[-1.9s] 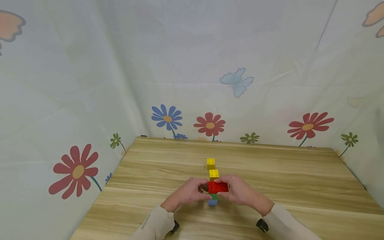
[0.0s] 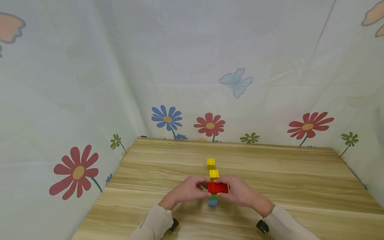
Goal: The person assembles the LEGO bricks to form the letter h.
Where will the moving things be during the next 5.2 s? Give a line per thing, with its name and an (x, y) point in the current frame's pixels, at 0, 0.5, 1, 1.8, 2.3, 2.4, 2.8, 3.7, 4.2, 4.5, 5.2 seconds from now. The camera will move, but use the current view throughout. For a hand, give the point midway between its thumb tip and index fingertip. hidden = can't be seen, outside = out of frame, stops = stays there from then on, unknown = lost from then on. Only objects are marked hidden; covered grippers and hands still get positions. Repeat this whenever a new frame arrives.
yellow and dark blue brick stack: (214, 175) (214, 175) (214, 175) (214, 175) (217, 177) (218, 177) (220, 178) (226, 187) (227, 190) (227, 191) (228, 194)
left hand: (208, 188) (206, 189) (205, 188) (205, 189) (206, 188) (206, 188) (207, 188) (214, 189) (216, 190) stops
right hand: (210, 188) (217, 186) (219, 178) (210, 174) (213, 177) (214, 177) (215, 178) (219, 184) (221, 187) (222, 188) (221, 190)

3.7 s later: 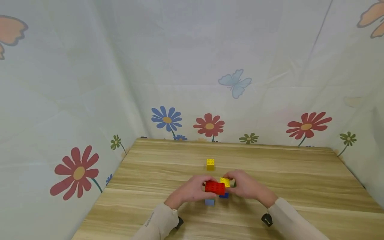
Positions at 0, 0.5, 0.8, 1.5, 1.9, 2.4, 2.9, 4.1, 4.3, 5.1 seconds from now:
yellow and dark blue brick stack: (225, 187) (226, 189) (227, 190) (227, 194) (227, 196) stops
left hand: (213, 189) (216, 189) (216, 189) (217, 187) (218, 187) stops
right hand: (219, 184) (220, 186) (221, 187) (221, 190) (221, 192) stops

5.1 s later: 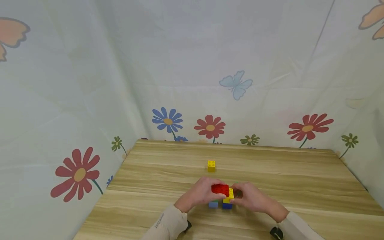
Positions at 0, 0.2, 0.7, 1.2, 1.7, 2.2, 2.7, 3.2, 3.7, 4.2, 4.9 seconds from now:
green square brick: (238, 188) (238, 188) (238, 188) (238, 188) (238, 188) (238, 188) (238, 188) (239, 187) (239, 181) (240, 176) (235, 179)
left hand: (222, 189) (222, 189) (222, 188) (222, 187) (222, 188) (216, 189) stops
right hand: (223, 195) (224, 194) (223, 193) (224, 192) (229, 188) (235, 184) (234, 186) (234, 186) (235, 180) (236, 175) (230, 178)

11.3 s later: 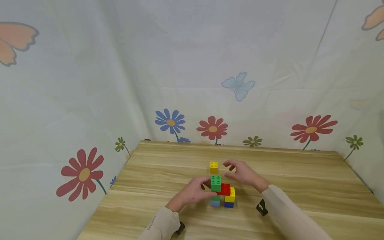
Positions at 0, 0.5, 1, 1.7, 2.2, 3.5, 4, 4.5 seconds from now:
yellow square brick: (214, 167) (214, 167) (214, 167) (214, 167) (217, 167) (225, 165) stops
right hand: (219, 168) (216, 167) (213, 165) (211, 166) (214, 165) (222, 165) stops

